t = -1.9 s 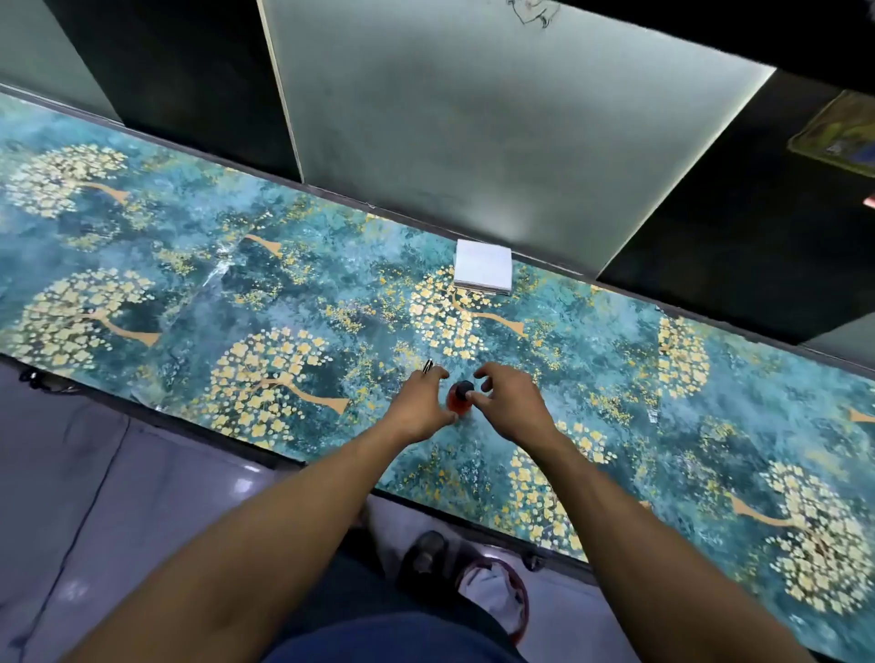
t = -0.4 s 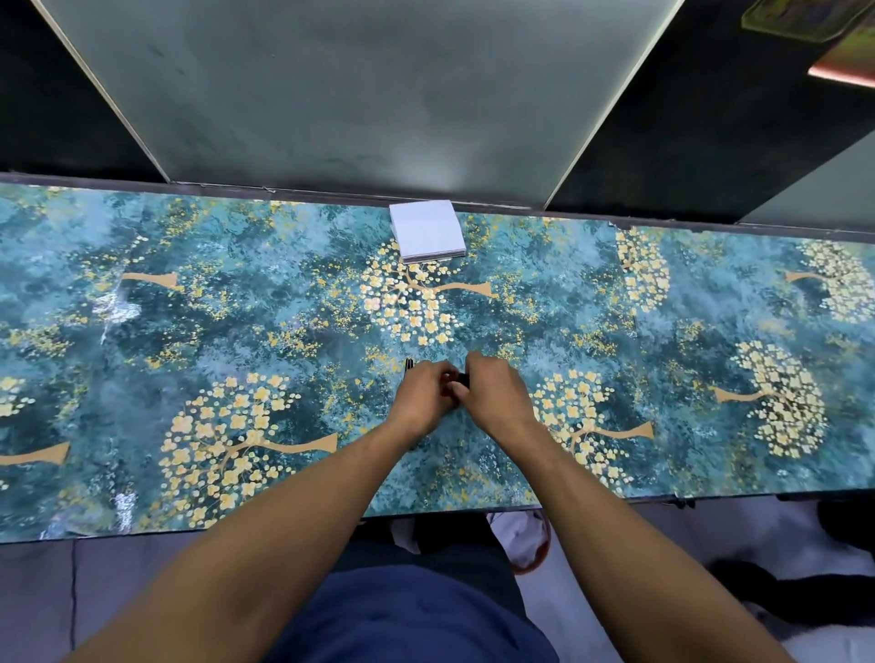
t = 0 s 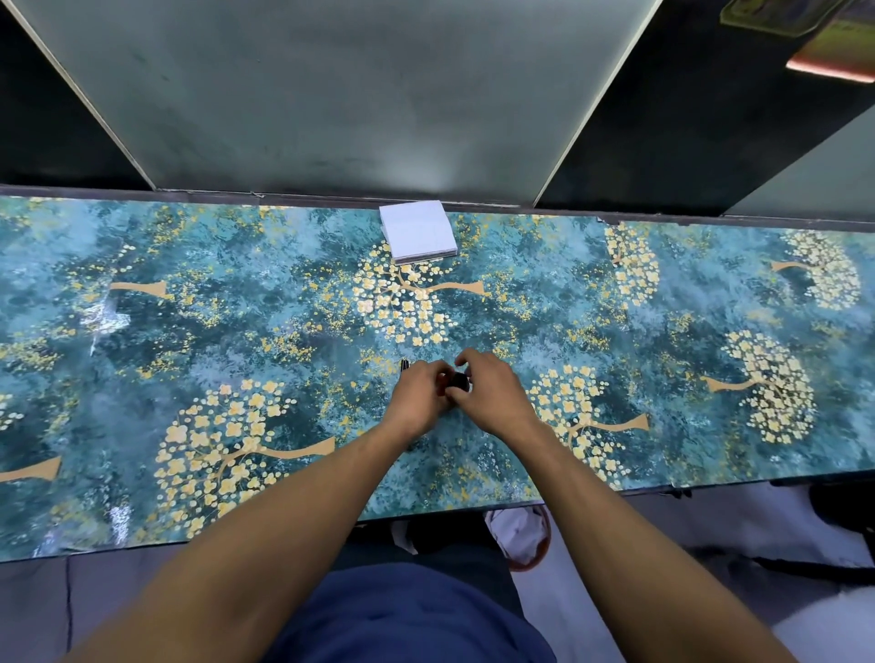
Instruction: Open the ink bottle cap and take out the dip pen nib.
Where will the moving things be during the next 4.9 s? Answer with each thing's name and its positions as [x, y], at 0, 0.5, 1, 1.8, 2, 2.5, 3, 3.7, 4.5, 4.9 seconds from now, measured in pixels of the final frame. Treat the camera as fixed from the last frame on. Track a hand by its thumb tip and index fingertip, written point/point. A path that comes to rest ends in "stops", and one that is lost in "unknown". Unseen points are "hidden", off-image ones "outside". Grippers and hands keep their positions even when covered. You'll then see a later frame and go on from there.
black ink bottle cap: [459, 380] [459, 377] [459, 377] [459, 378] [464, 376] [474, 367] [485, 385] stops
left hand: [449, 399]/[453, 379] [456, 400]/[454, 378] [457, 399]/[454, 379] [454, 398]/[455, 380] [454, 400]/[454, 378] [460, 402]/[453, 378] [460, 403]/[452, 375] [432, 405]/[406, 379] [399, 407]/[393, 413] [405, 402]/[399, 405]
right hand: [450, 388]/[460, 369] [451, 388]/[452, 373] [448, 387]/[457, 373] [453, 383]/[466, 374] [454, 390]/[459, 371] [462, 372]/[468, 375] [491, 393]/[494, 383] [477, 349]/[491, 347] [418, 347]/[429, 346] [396, 354]/[413, 359]

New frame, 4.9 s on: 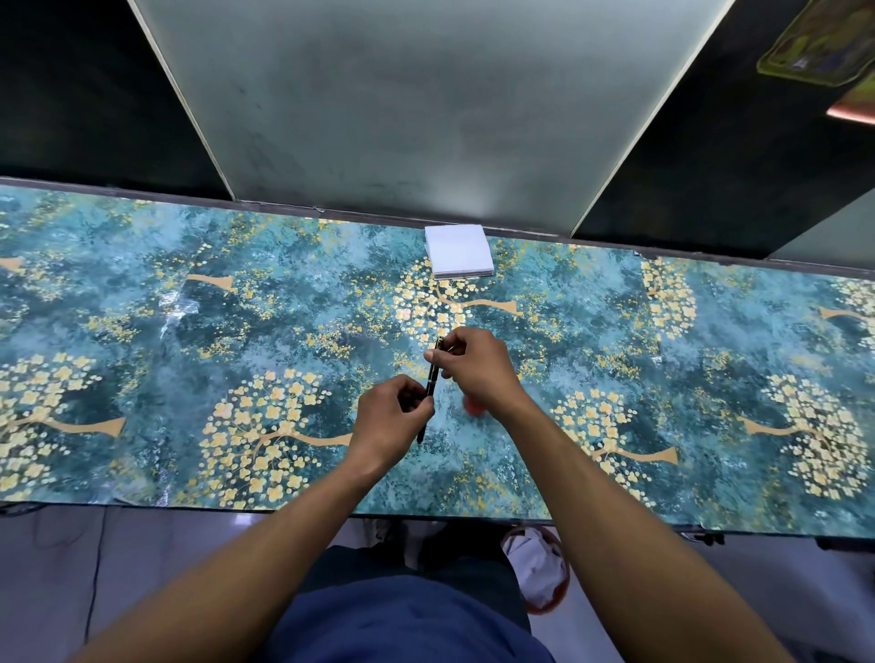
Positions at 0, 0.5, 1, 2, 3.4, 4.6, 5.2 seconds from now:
black pen cap: [435, 366] [430, 342] [428, 393] stops
black pen barrel: [424, 424] [412, 435] [402, 440] [406, 422] [415, 411] [456, 357] [457, 369]
pen section with orange ink converter: [429, 392] [416, 398] [404, 404] [410, 387] [403, 378] [435, 351] [437, 370]
left hand: [432, 399]/[426, 401] [423, 407]/[410, 414] [411, 408]/[400, 416] [416, 391]/[411, 400] [408, 381]/[408, 388] [429, 354]/[431, 354] [436, 369]/[436, 373]
right hand: [428, 353]/[443, 360] [429, 335]/[435, 332] [421, 359]/[432, 358] [415, 364]/[411, 355] [426, 359]/[429, 356] [463, 362]/[460, 356] [461, 370]/[457, 359]

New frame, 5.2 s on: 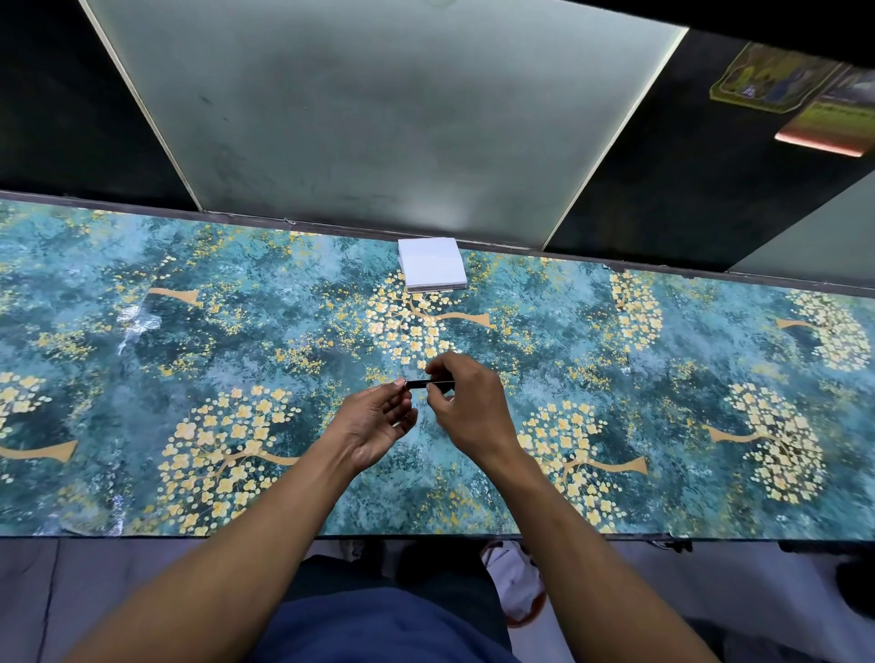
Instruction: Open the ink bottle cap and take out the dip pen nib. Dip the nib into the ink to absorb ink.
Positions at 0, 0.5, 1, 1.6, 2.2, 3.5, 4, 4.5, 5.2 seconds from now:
black pen barrel: [428, 384] [427, 382] [424, 398] [424, 442] [433, 448] [455, 457] stops
pen section with orange ink converter: [407, 385] [405, 377] [403, 388] [388, 414] [408, 433] [467, 422] [468, 415] stops
left hand: [407, 384]/[407, 388] [403, 376]/[403, 380] [397, 384]/[391, 380] [382, 402]/[377, 398] [406, 420]/[401, 424] [467, 418]/[464, 424] [467, 413]/[467, 419] [469, 408]/[465, 414] [466, 410]/[463, 412]
right hand: [431, 385]/[428, 375] [434, 387]/[434, 377] [434, 406]/[434, 394] [430, 448]/[432, 438] [436, 455]/[444, 441] [473, 430]/[478, 433] [474, 415]/[479, 417] [472, 407]/[476, 409] [468, 407]/[475, 404]

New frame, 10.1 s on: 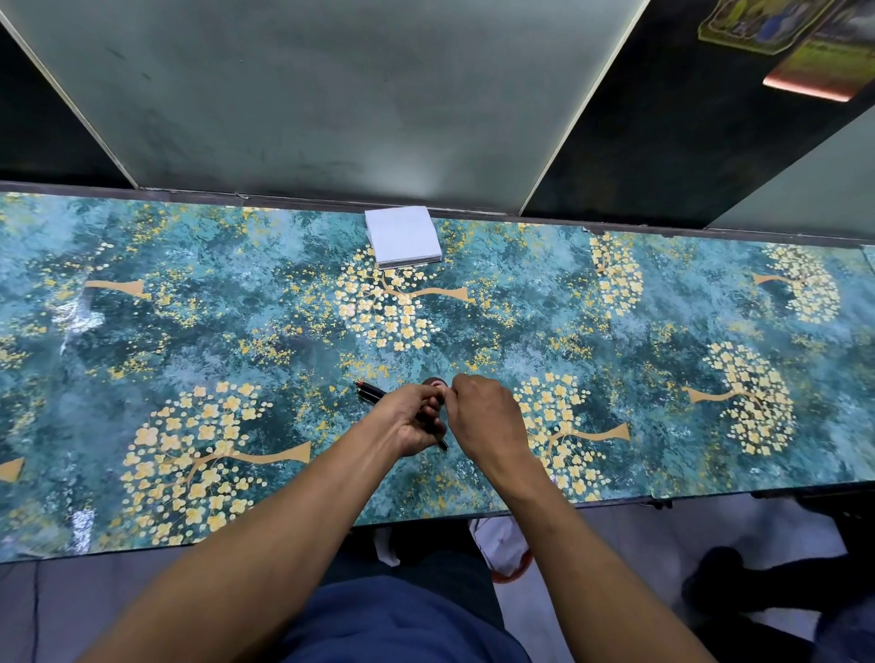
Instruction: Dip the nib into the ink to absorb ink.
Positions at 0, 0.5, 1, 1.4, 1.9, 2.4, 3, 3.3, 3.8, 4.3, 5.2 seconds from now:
pen section with orange ink converter: [443, 391] [442, 395] [442, 393] [443, 392] [440, 391] [439, 391] [439, 389] [437, 389] [439, 402] [437, 408] [426, 402]
left hand: [443, 397]/[438, 397] [444, 399]/[438, 398] [444, 396]/[440, 394] [444, 395]/[439, 393] [441, 395]/[437, 392] [441, 394]/[438, 393] [442, 391]/[441, 390] [444, 386]/[437, 395] [450, 413]/[440, 418] [441, 429]/[425, 440] [423, 415]/[417, 428]
right hand: [443, 386]/[455, 388] [447, 382]/[455, 391] [450, 387]/[454, 388] [445, 392]/[450, 382] [443, 382]/[455, 383] [444, 393]/[451, 378] [450, 381]/[460, 381] [440, 376]/[458, 388] [461, 375]/[472, 415] [445, 405]/[445, 420] [448, 396]/[445, 413]

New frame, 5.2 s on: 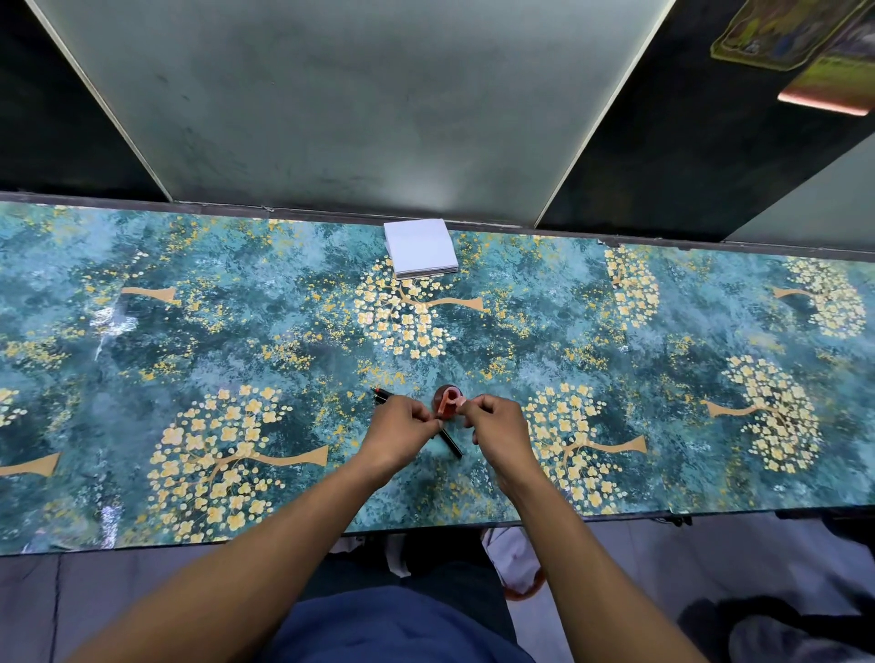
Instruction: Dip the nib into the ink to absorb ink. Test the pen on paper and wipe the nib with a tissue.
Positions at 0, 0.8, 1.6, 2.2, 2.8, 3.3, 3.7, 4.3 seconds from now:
pen section with orange ink converter: [442, 409] [414, 336] [415, 332] [423, 337] [420, 335] [423, 332] [424, 332] [412, 322]
white tissue sheet: [420, 246] [420, 246] [420, 246] [412, 244] [411, 245] [414, 241] [410, 231] [424, 254]
left hand: [439, 422]/[433, 434] [411, 351]/[413, 353] [417, 348]/[421, 350] [423, 355]/[426, 354] [419, 352]/[422, 352] [423, 349]/[425, 351] [423, 351]/[427, 352] [410, 339]/[417, 340]
right hand: [464, 403]/[460, 420] [457, 298]/[458, 316] [430, 263]/[429, 258] [438, 261]/[438, 266] [413, 274]/[420, 262] [422, 263]/[413, 260] [448, 240]/[431, 227] [432, 251]/[444, 264]

